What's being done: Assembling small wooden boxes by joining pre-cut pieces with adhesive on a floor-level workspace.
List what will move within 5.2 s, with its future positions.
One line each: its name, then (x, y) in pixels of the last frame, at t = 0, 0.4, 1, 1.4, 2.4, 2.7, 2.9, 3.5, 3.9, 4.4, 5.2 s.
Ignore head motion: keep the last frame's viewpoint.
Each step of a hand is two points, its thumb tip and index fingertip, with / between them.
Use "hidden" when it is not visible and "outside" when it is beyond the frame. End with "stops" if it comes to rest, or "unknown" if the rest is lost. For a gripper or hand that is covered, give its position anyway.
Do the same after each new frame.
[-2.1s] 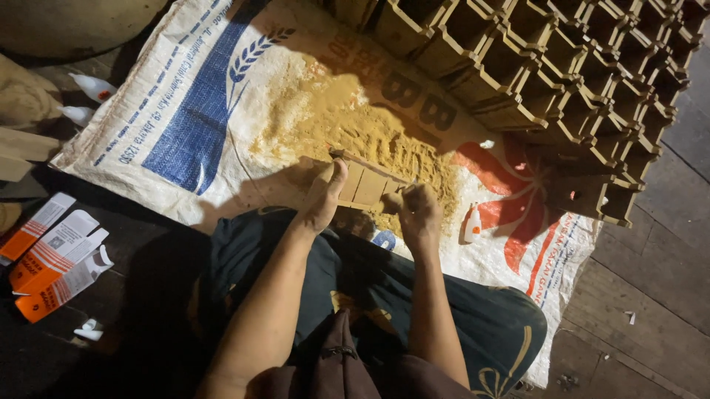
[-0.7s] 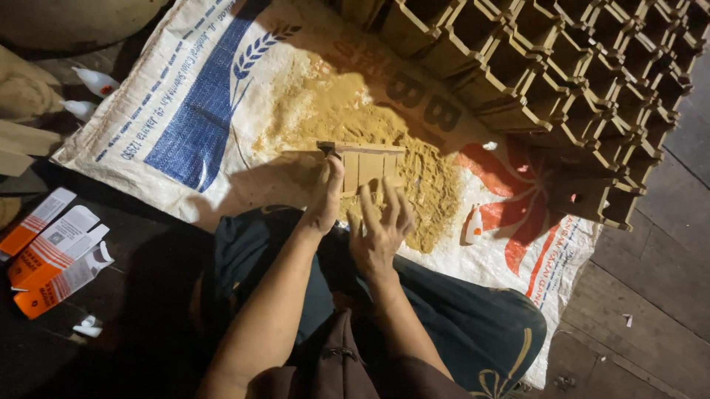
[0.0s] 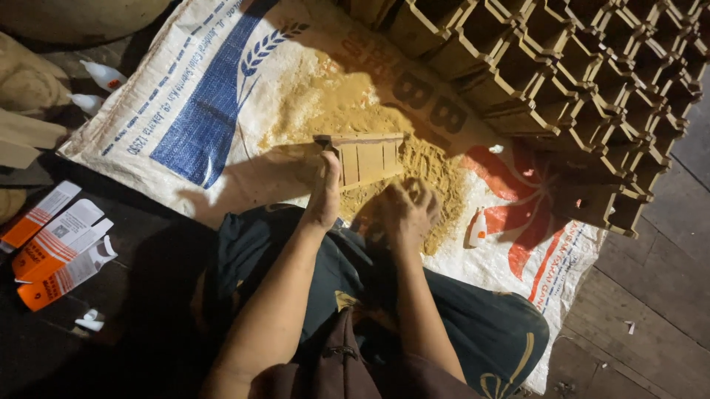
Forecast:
small grooved wooden box: (366, 160) (371, 165) (377, 165) (377, 166) (384, 172) (386, 174) (385, 177) (386, 180) (382, 180) (383, 181) (378, 176)
left hand: (323, 154)/(338, 136) (330, 155)/(341, 141) (333, 147)/(353, 125) (331, 158)/(352, 136) (343, 161)/(361, 142) (339, 159)/(359, 142) (344, 156)/(368, 141) (355, 151)/(378, 142) (335, 163)/(357, 156) (338, 154)/(360, 142) (337, 161)/(350, 149)
right hand: (384, 196)/(396, 183) (396, 189)/(397, 194) (357, 211)/(354, 195) (384, 210)/(380, 198) (350, 211)/(351, 193) (355, 215)/(358, 197) (349, 216)/(352, 197) (365, 221)/(370, 201) (364, 231)/(368, 211) (370, 228)/(376, 202) (403, 224)/(406, 224)

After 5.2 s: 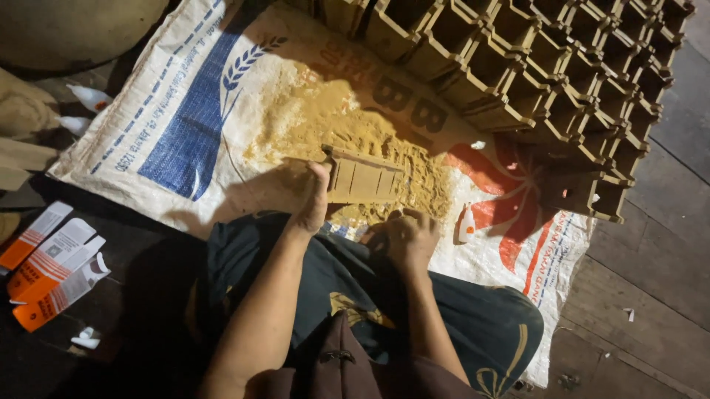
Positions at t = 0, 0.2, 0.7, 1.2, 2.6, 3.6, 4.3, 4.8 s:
left hand: (321, 167)/(334, 155) (320, 170)/(332, 158) (323, 169)/(344, 158) (320, 171)/(340, 161) (327, 174)/(341, 167) (320, 172)/(336, 161) (334, 161)/(359, 143) (322, 169)/(339, 155)
right hand: (390, 225)/(394, 224) (401, 213)/(404, 212) (386, 217)/(401, 210) (390, 211)/(407, 201) (397, 208)/(397, 209) (390, 221)/(391, 212) (377, 211)/(371, 200) (393, 219)/(376, 211)

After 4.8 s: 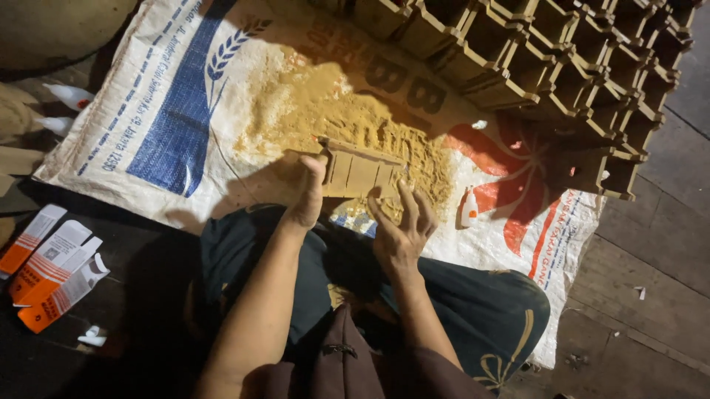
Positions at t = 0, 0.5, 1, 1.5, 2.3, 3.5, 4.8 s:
small white glue bottle: (468, 209) (468, 209) (468, 209) (468, 209) (468, 209) (427, 207) (344, 217)
left hand: (313, 159)/(332, 143) (311, 152)/(344, 126) (313, 149)/(345, 126) (309, 146)/(336, 127) (320, 156)/(343, 139) (308, 153)/(334, 128) (306, 151)/(340, 127)
right hand: (388, 209)/(369, 201) (382, 206)/(361, 194) (386, 220)/(392, 212) (336, 206)/(340, 194) (339, 216)/(337, 193) (418, 211)/(434, 199) (350, 221)/(349, 212)

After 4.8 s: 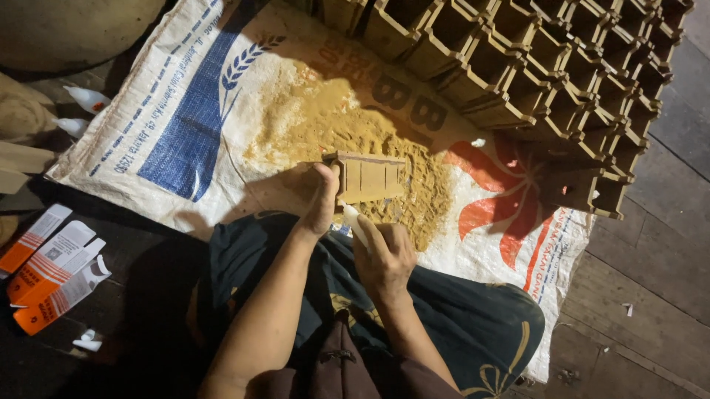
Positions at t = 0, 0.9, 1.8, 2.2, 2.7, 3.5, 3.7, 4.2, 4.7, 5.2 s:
small white glue bottle: (357, 225) (360, 226) (378, 224) (387, 224) (395, 222) (408, 223) (413, 223) (382, 225) (389, 223) (445, 224)
left hand: (322, 161)/(352, 140) (325, 154)/(348, 143) (326, 155)/(349, 141) (326, 155)/(350, 141) (326, 157)/(350, 144) (325, 162)/(353, 146) (326, 161)/(354, 145) (325, 161)/(353, 142) (328, 162)/(353, 143) (295, 157)/(350, 147)
right hand: (359, 230)/(360, 221) (362, 230)/(361, 223) (378, 226)/(380, 220) (386, 227)/(389, 219) (395, 225)/(396, 217) (406, 224)/(410, 217) (410, 225)/(416, 217) (386, 229)/(386, 222) (390, 227)/(392, 221) (447, 220)/(478, 213)

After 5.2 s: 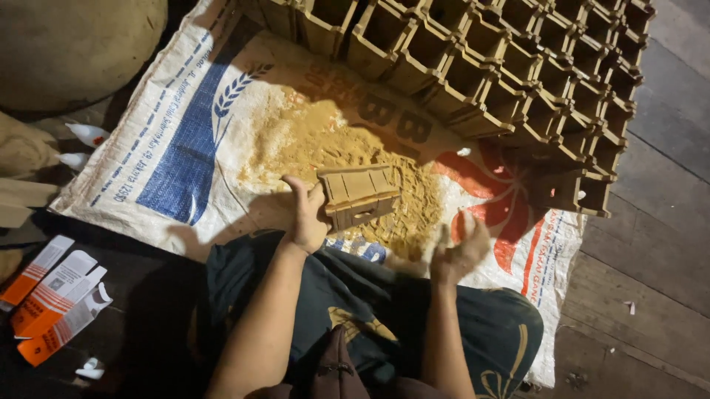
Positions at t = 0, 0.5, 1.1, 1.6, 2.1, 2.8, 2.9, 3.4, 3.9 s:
small grooved wooden box: (359, 196) (367, 208) (326, 180) (334, 189) (354, 207) (358, 211) (357, 210) (351, 208) (351, 205)
small white glue bottle: (433, 232) (477, 230) stops
left hand: (282, 176)/(336, 163) (309, 167)/(357, 193) (329, 182)/(323, 188) (335, 203)/(327, 201) (353, 218)/(327, 220) (356, 221)/(330, 225) (356, 221)/(331, 224) (349, 219)/(329, 220) (351, 213)/(315, 209)
right hand: (438, 227)/(467, 219) (372, 232)/(391, 224) (388, 228)/(409, 210) (364, 206)/(368, 195) (386, 209)/(393, 202) (391, 214)/(398, 201) (392, 216)/(400, 198) (381, 221)/(382, 219) (404, 214)/(410, 220)

